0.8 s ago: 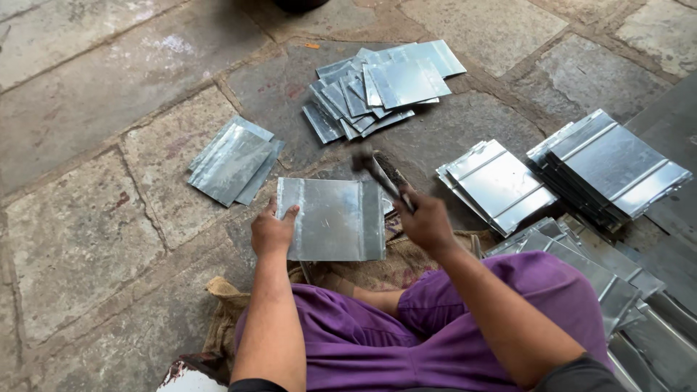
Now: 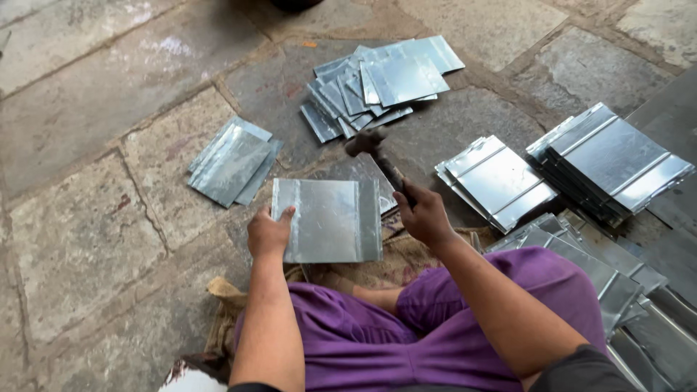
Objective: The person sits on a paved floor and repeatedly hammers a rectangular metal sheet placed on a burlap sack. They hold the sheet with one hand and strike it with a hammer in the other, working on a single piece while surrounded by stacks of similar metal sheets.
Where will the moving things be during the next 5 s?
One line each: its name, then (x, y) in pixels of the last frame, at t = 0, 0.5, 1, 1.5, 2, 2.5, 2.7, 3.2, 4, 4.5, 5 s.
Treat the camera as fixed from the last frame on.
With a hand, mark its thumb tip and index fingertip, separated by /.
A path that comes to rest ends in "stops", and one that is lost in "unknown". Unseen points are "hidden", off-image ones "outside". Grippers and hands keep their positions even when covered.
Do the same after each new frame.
hammer: (384, 167) (390, 174) (466, 145) (385, 177) (391, 178) (598, 196) (389, 195) (414, 189) (392, 176) (379, 197) (484, 186)
rectangular ridged metal sheet: (326, 220) (320, 217) (331, 196) (328, 200) (320, 188) (317, 183) (319, 183) (318, 183) (320, 187) (319, 179) (328, 184)
left hand: (294, 207)/(271, 209) (271, 205)/(277, 213) (281, 218)/(276, 204) (295, 208)/(257, 212) (290, 197)/(273, 209) (298, 193)/(267, 210) (300, 194)/(269, 209) (298, 194)/(266, 205) (301, 194)/(266, 205) (301, 192)/(267, 196) (307, 194)/(266, 193)
right hand: (395, 193)/(398, 182) (399, 189)/(401, 203) (449, 166)/(444, 162) (395, 198)/(399, 199) (398, 195)/(404, 194) (549, 210)/(530, 191) (420, 209)/(418, 218) (413, 206)/(408, 207) (409, 202)/(411, 206) (402, 209)/(399, 210) (441, 202)/(439, 206)

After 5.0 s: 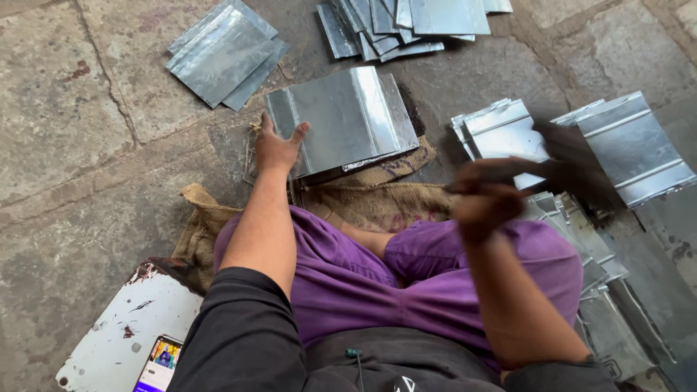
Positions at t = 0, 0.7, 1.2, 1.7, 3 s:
hammer: (534, 171) (458, 138) (656, 169) (580, 101) (565, 76)
rectangular ridged metal sheet: (333, 121) (331, 122) (330, 129) (339, 134) (336, 135)
right hand: (479, 177)/(473, 180) (462, 170)/(455, 158) (597, 177)/(604, 143) (554, 146)/(554, 132) (511, 134)/(522, 120)

